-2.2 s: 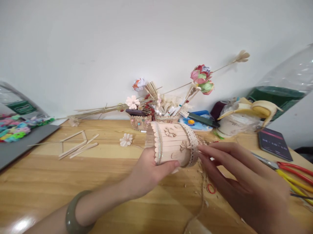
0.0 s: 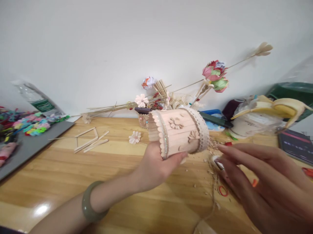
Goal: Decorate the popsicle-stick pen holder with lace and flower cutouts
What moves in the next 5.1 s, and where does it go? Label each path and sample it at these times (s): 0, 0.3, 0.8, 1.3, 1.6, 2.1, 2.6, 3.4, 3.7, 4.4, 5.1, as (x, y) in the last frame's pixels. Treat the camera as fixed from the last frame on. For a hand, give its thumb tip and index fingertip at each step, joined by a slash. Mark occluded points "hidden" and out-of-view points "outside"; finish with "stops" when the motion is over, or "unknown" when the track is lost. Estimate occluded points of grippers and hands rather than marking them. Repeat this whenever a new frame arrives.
popsicle-stick pen holder with lace trim: (179, 133) (167, 125) (166, 124) (165, 124) (165, 123) (168, 128) (182, 144) (182, 144) (183, 144) (182, 145) (185, 145)
left hand: (187, 152)/(191, 138) (178, 141)/(181, 128) (176, 139)/(180, 127) (175, 138)/(179, 125) (175, 138)/(178, 126) (179, 142)/(181, 129) (200, 163)/(205, 147) (198, 163)/(204, 145) (199, 164)/(206, 147) (201, 166)/(206, 147) (201, 169)/(206, 153)

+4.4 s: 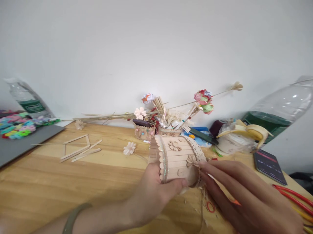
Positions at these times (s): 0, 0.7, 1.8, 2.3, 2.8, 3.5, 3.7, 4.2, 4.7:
left hand: (192, 180)/(197, 162) (193, 182)/(197, 168) (194, 183)/(200, 163) (194, 185)/(200, 164) (194, 185)/(200, 169) (193, 182)/(200, 167) (194, 183)/(201, 168) (194, 185)/(203, 168) (193, 182)/(200, 167)
right hand: (210, 181)/(202, 169) (231, 183)/(222, 181) (201, 168)/(211, 172) (203, 167)/(212, 174) (204, 167)/(213, 174) (201, 170)/(209, 174) (200, 169)/(210, 174) (201, 168)/(213, 176) (202, 168)/(211, 173)

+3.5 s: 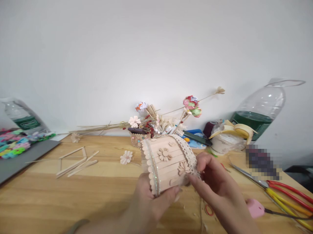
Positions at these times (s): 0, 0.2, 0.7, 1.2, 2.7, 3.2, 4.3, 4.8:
popsicle-stick pen holder with lace trim: (168, 163) (168, 163) (168, 164) (168, 163) (166, 165) (164, 165) (172, 166) (174, 167)
left hand: (182, 184)/(189, 169) (182, 185)/(189, 170) (183, 186)/(190, 170) (182, 184)/(188, 169) (180, 183)/(188, 166) (179, 186)/(188, 170) (181, 185)/(183, 172) (183, 190)/(186, 173)
right hand: (190, 171)/(198, 174) (189, 170)/(199, 175) (189, 169)/(200, 176) (190, 169)/(199, 174) (193, 169)/(193, 172) (191, 172)/(195, 181) (195, 169)/(193, 149) (192, 169)/(192, 158)

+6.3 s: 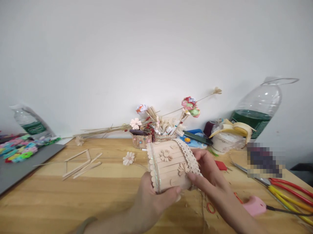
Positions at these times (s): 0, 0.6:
right hand: (188, 167)/(193, 162) (204, 151)/(200, 161)

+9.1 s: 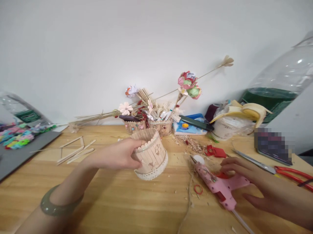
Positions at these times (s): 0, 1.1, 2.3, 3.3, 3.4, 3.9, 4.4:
popsicle-stick pen holder with lace trim: (150, 155) (142, 129) (148, 133) (146, 131) (147, 131) (143, 127) (141, 127)
left hand: (139, 165)/(151, 163) (140, 140)/(141, 130) (145, 143)/(149, 131) (150, 144)/(152, 128) (150, 143)/(151, 127) (150, 140)/(148, 125) (150, 141)/(148, 124)
right hand: (239, 186)/(219, 172) (178, 146)/(177, 141) (179, 136)/(184, 139) (168, 136)/(165, 137) (169, 136)/(165, 136) (165, 136)/(162, 139) (164, 135)/(162, 138)

